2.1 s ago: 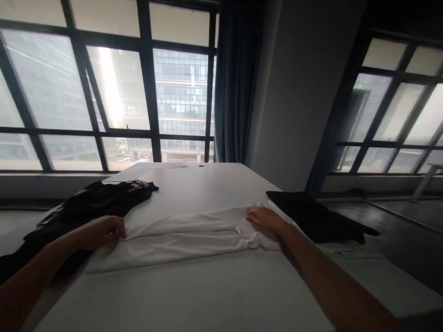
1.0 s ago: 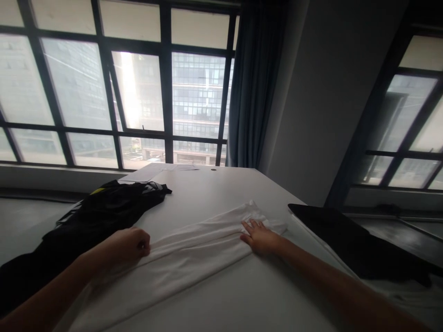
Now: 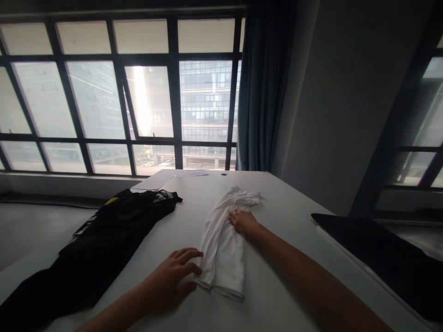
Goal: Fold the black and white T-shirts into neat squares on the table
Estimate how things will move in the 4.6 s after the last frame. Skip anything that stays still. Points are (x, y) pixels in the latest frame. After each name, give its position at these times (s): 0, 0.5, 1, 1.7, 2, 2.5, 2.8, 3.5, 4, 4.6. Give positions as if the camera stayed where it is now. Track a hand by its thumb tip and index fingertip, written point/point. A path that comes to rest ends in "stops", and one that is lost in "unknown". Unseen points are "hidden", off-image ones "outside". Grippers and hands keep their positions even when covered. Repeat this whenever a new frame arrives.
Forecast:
white T-shirt: (225, 240) (264, 284) (271, 294) (263, 267) (263, 273) (265, 282) (261, 278) (237, 264) stops
left hand: (195, 286)/(202, 279) outside/(255, 323) (235, 289)/(236, 290) (244, 286)/(244, 282) (238, 306)/(239, 297) (223, 317)/(243, 291) (225, 282)/(237, 283) (220, 252)/(211, 230) (213, 253)/(212, 230) (232, 238)/(227, 226)
right hand: (230, 216)/(232, 216) (286, 275)/(262, 253) (285, 301)/(279, 296) (275, 267)/(264, 252) (278, 274)/(263, 257) (301, 286)/(270, 264) (277, 276)/(256, 251) (255, 251)/(253, 239) (255, 254)/(250, 236) (232, 239)/(230, 226)

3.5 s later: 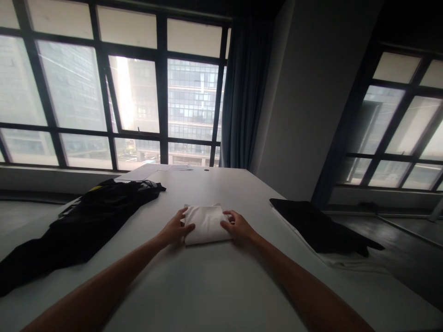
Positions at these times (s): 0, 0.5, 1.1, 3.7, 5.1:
white T-shirt: (206, 224) (206, 221) (206, 227) (265, 194) (265, 194)
black Nike T-shirt: (102, 210) (102, 210) (102, 210) (102, 208) (197, 215)
left hand: (195, 220)/(189, 208) (189, 223)/(190, 208) (205, 213)/(204, 206) (130, 200)/(128, 202) (143, 211)/(136, 212)
right hand: (222, 219)/(222, 213) (222, 223)/(220, 212) (206, 213)/(206, 206) (232, 222)/(231, 217) (242, 236)/(244, 234)

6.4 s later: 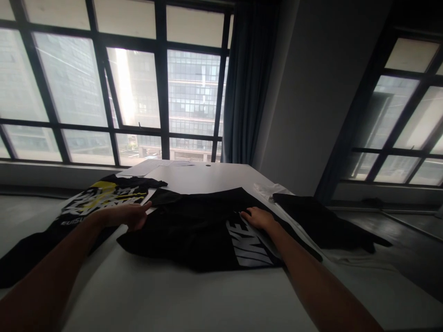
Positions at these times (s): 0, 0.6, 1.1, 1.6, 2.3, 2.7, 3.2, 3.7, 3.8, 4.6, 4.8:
black Nike T-shirt: (204, 230) (199, 233) (195, 250) (197, 237) (199, 239) (199, 238) (203, 232) (202, 212) stops
left hand: (152, 208)/(141, 227) (149, 241)/(151, 225) (169, 209)/(168, 209) (179, 193)/(178, 191) (177, 193)/(173, 190) (169, 195)/(167, 185) (175, 218)/(174, 208) (164, 213)/(165, 211) (156, 222)/(157, 218) (140, 215)/(136, 211) (149, 203)/(150, 196)
right hand: (241, 212)/(247, 212) (239, 215)/(242, 210) (237, 216)/(238, 214) (238, 215)/(237, 212) (235, 221)/(236, 211) (236, 221)/(238, 210) (239, 215)/(241, 206) (258, 215)/(251, 209) (267, 221)/(257, 213) (257, 225)/(256, 226) (254, 208)/(254, 208)

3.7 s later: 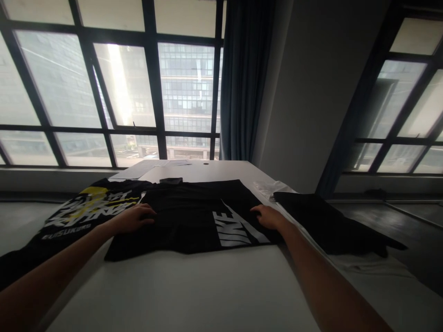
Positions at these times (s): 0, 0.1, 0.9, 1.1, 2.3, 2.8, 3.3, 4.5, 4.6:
black Nike T-shirt: (197, 217) (198, 217) (192, 220) (196, 218) (203, 218) (201, 219) (200, 220) (202, 234) (206, 229)
left hand: (154, 221)/(157, 217) (145, 231)/(148, 225) (123, 227)/(120, 223) (135, 212)/(138, 203) (130, 221)/(133, 212) (123, 237)/(132, 222) (131, 226)/(138, 216) (155, 236)/(159, 226) (165, 243)/(169, 233)
right hand: (257, 217)/(250, 210) (267, 223)/(256, 214) (256, 230)/(254, 231) (252, 210)/(253, 210) (269, 211)/(268, 205) (269, 219)/(266, 208) (257, 221)/(250, 211) (254, 220)/(252, 212) (256, 219)/(254, 212)

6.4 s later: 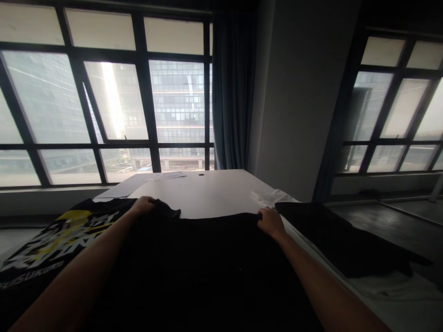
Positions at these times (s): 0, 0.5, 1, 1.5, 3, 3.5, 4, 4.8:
black Nike T-shirt: (204, 269) (200, 280) (199, 288) (200, 290) (203, 282) (203, 301) (196, 297) (201, 258)
right hand: (260, 219)/(257, 216) (273, 234)/(266, 230) (280, 234)/(271, 233) (263, 230)/(270, 237) (266, 245)/(260, 231) (266, 231)/(266, 231) (252, 258)/(246, 240) (276, 246)/(278, 236)

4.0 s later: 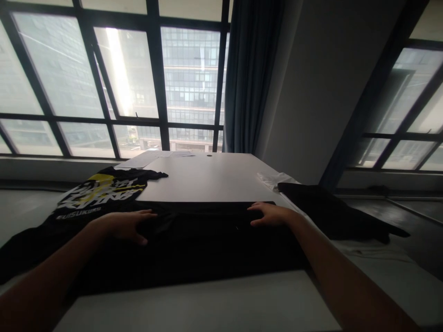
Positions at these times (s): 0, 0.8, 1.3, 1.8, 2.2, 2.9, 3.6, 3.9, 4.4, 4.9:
black Nike T-shirt: (204, 242) (209, 216) (208, 218) (210, 222) (206, 223) (207, 222) (219, 216) (228, 211) (216, 215) (228, 218)
left hand: (144, 237)/(156, 213) (136, 222)/(136, 213) (119, 221)/(125, 207) (147, 207)/(142, 204) (146, 199)/(146, 198) (149, 197)/(146, 197) (160, 208)/(173, 189) (185, 209)/(187, 198) (179, 194)/(183, 186) (221, 232)/(227, 214)
right hand: (252, 220)/(248, 208) (274, 215)/(276, 208) (285, 215)/(282, 209) (276, 216)/(272, 207) (261, 210)/(257, 205) (265, 204)/(264, 204) (264, 214)/(267, 204) (266, 213)/(273, 210) (261, 210)/(257, 209) (249, 213)/(241, 207)

